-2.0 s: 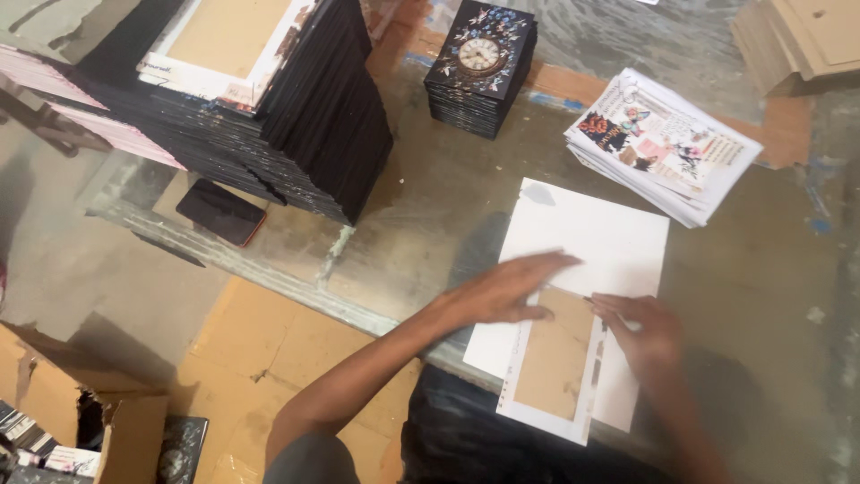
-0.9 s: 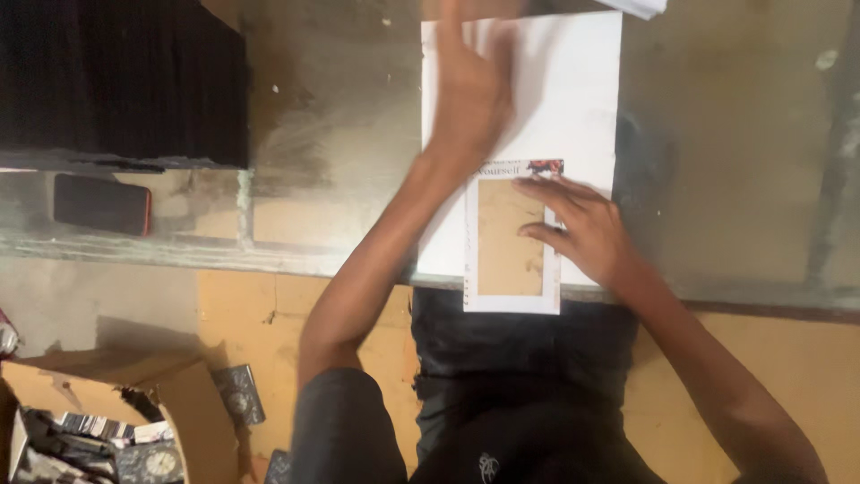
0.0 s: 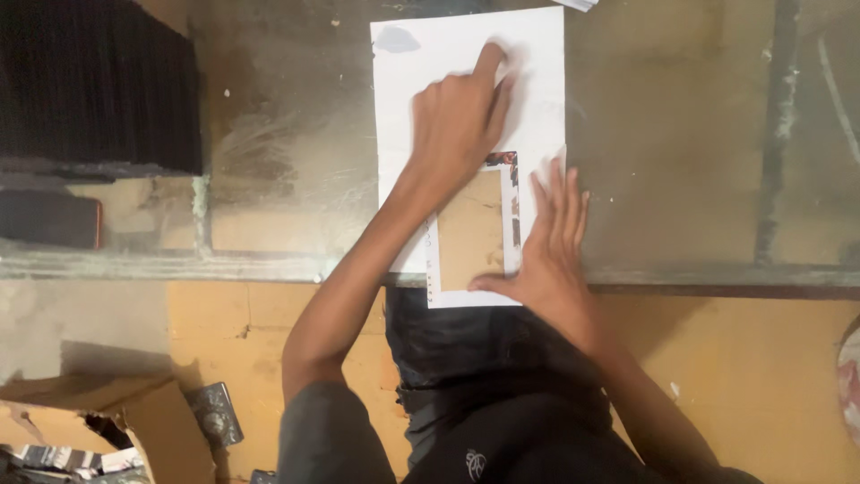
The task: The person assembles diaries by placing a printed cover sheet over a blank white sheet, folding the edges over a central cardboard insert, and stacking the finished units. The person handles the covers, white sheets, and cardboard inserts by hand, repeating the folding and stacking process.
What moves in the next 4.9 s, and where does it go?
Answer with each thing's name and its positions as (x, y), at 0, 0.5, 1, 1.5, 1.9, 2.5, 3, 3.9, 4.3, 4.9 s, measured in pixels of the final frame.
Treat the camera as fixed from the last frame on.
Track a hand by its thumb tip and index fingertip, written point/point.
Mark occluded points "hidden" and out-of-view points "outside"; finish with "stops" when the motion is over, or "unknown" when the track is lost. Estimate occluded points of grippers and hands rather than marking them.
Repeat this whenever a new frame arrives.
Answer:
cardboard insert with floral printed cover: (473, 231) (525, 182) (507, 184) (515, 197) (510, 203) (492, 222) (487, 214) (463, 178) outside outside
left hand: (513, 94)/(504, 72) (478, 225)/(484, 203) (445, 153)/(476, 151) (469, 138)/(483, 141) (455, 157)/(467, 136) (479, 202)/(487, 165) (513, 105)/(533, 64) (428, 126)/(434, 128) outside outside
right hand: (472, 281)/(541, 176) (579, 182)/(590, 139) (577, 134)/(556, 135) (563, 139)/(560, 137) (547, 149)/(540, 130) (493, 221)/(485, 146) (493, 207)/(500, 161) (498, 236)/(584, 146) (614, 199)/(701, 130) (409, 286)/(367, 239)

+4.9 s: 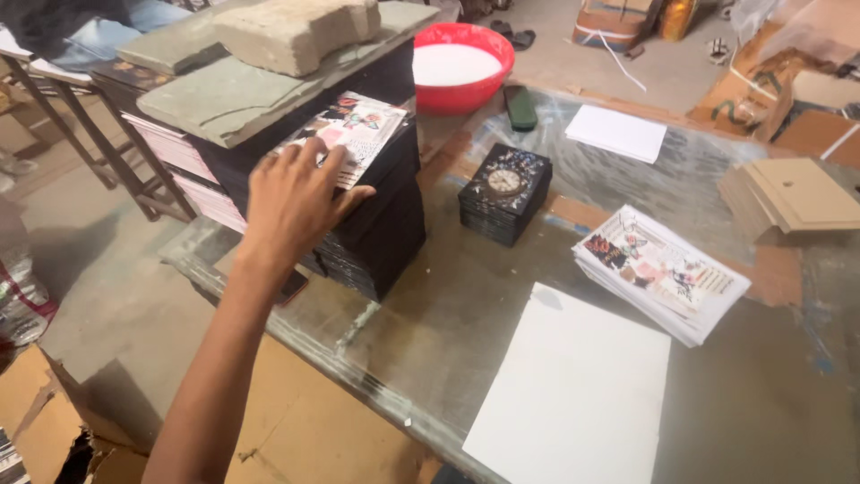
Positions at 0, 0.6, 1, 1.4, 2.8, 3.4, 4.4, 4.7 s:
cardboard insert with floral printed cover: (344, 136) (360, 127) stops
cardboard insert with floral printed cover: (661, 265) (661, 265) (661, 265) (690, 258) (576, 426) (582, 402) (583, 393) (577, 448)
left hand: (350, 179)/(334, 156) (532, 245)/(518, 228) (701, 306)/(712, 286) (707, 312)/(704, 299) (550, 395)/(586, 379) (552, 366)/(567, 346) (562, 367)/(547, 374) (557, 296)/(589, 278)
right hand: (575, 385)/(579, 337) (664, 468)/(631, 401) outside outside (608, 426)/(605, 388) (605, 395)/(600, 372) (599, 434)/(651, 408) (634, 482)/(628, 462)

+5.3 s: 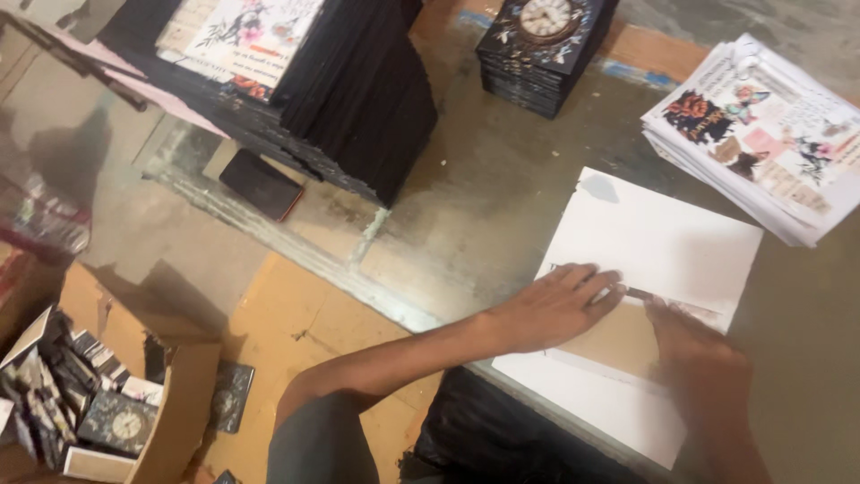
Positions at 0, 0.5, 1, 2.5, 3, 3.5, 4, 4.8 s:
cardboard insert with floral printed cover: (622, 332) (669, 339) (655, 309) (630, 360) (628, 367) (619, 356) (617, 345) (619, 346)
left hand: (580, 310)/(614, 283) (556, 300)/(569, 286) (633, 329)/(626, 256) (639, 279)/(644, 290) (609, 298)/(621, 294) (608, 326)/(638, 306) (672, 208)/(684, 197) (706, 259)/(710, 240)
right hand: (663, 328)/(652, 301) (663, 364)/(731, 320) (643, 339)/(776, 310) (698, 314)/(683, 309) (689, 342)/(682, 309) (656, 343)/(687, 310) (628, 347)/(652, 302) (585, 382)/(717, 336)

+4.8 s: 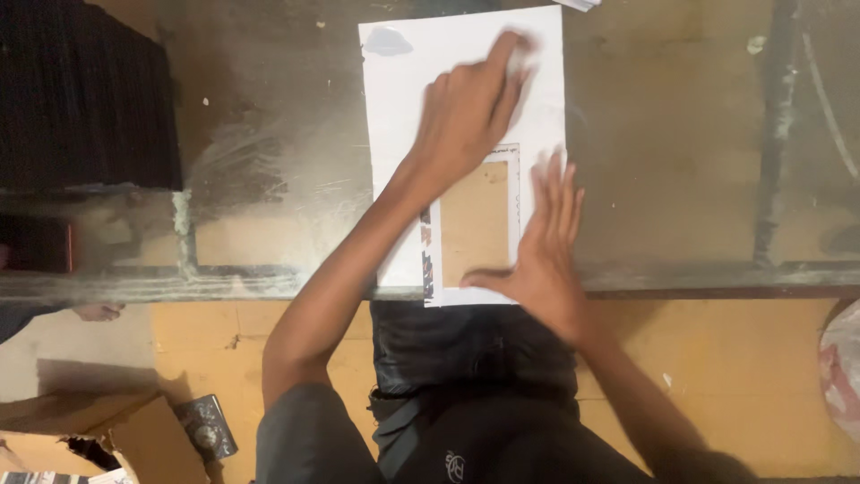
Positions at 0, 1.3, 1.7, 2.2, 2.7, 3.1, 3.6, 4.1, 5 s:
cardboard insert with floral printed cover: (473, 226) (472, 249) (477, 247) (467, 258) (471, 255) (480, 255) (487, 256) (464, 258) (472, 267)
left hand: (507, 96)/(506, 72) (429, 190)/(442, 195) (431, 198)/(447, 196) (425, 204)/(436, 193) (433, 201)/(440, 205) (438, 204)/(444, 205) (439, 208)/(451, 208) (424, 203)/(431, 190) (461, 251)/(467, 232)
right hand: (463, 274)/(544, 170) (517, 182)/(512, 206) (524, 171)/(516, 193) (513, 191)/(506, 181) (516, 184)/(510, 172) (515, 182)/(517, 165) (515, 188)/(546, 184) (503, 209)/(501, 193) (484, 260)/(474, 214)

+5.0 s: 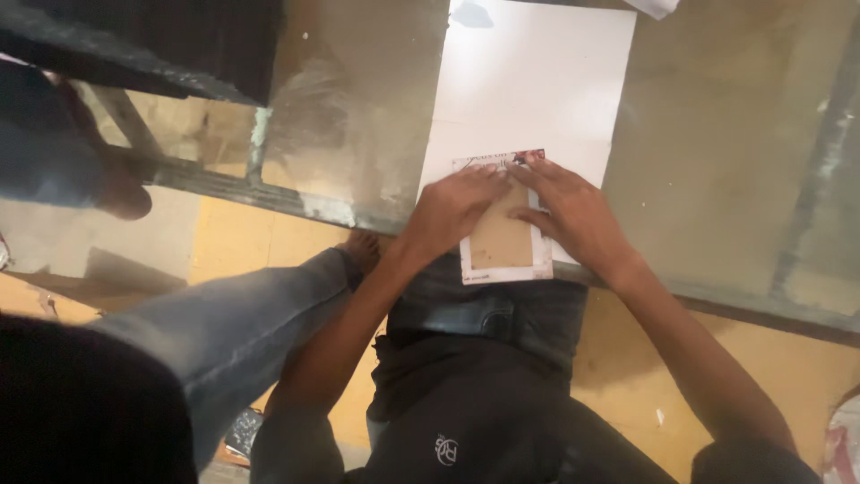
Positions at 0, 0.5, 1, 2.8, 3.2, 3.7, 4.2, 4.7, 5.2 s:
cardboard insert with floral printed cover: (503, 219) (496, 211) (496, 208) (485, 181) (479, 173) (479, 194) outside outside outside
left hand: (495, 201)/(505, 185) (533, 104)/(531, 60) (557, 75)/(581, 30) (587, 54)/(612, 30) (525, 76)/(500, 53) (493, 123)/(460, 99) outside outside outside
right hand: (515, 215)/(516, 167) (508, 206)/(515, 160) (505, 206)/(592, 108) (471, 245)/(548, 149) (477, 260)/(519, 167) (485, 257)/(526, 172) (490, 243)/(538, 173) (499, 239)/(517, 191) (497, 229)/(515, 186)

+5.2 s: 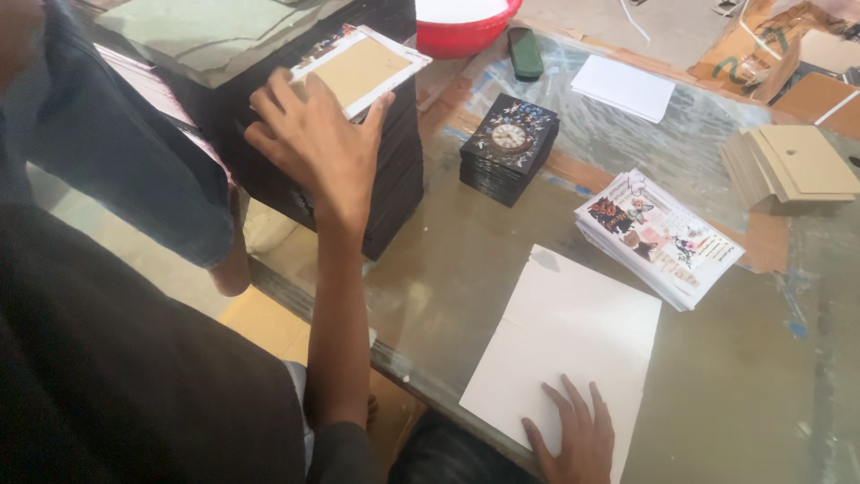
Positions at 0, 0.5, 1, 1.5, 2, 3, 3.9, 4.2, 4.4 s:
cardboard insert with floral printed cover: (355, 73) (348, 91) (359, 92) hidden hidden hidden hidden hidden hidden
cardboard insert with floral printed cover: (660, 234) (660, 234) (660, 234) (660, 234) (666, 225) (704, 343) (581, 360) (572, 360) (575, 355)
left hand: (382, 102)/(313, 91) (378, 114)/(346, 107) (520, 155)/(510, 130) (689, 284)/(689, 263) (684, 285)/(697, 265) (684, 256)/(683, 257) (544, 341)/(578, 322) (551, 348)/(572, 333) (551, 354)/(567, 344)
right hand: (527, 422)/(549, 387) (532, 433)/(551, 397) (541, 423)/(559, 394) (554, 415)/(570, 394) (552, 412)/(569, 396) (684, 412)/(741, 394) (617, 357)/(613, 339) (605, 364)/(598, 349) (593, 366)/(583, 332)

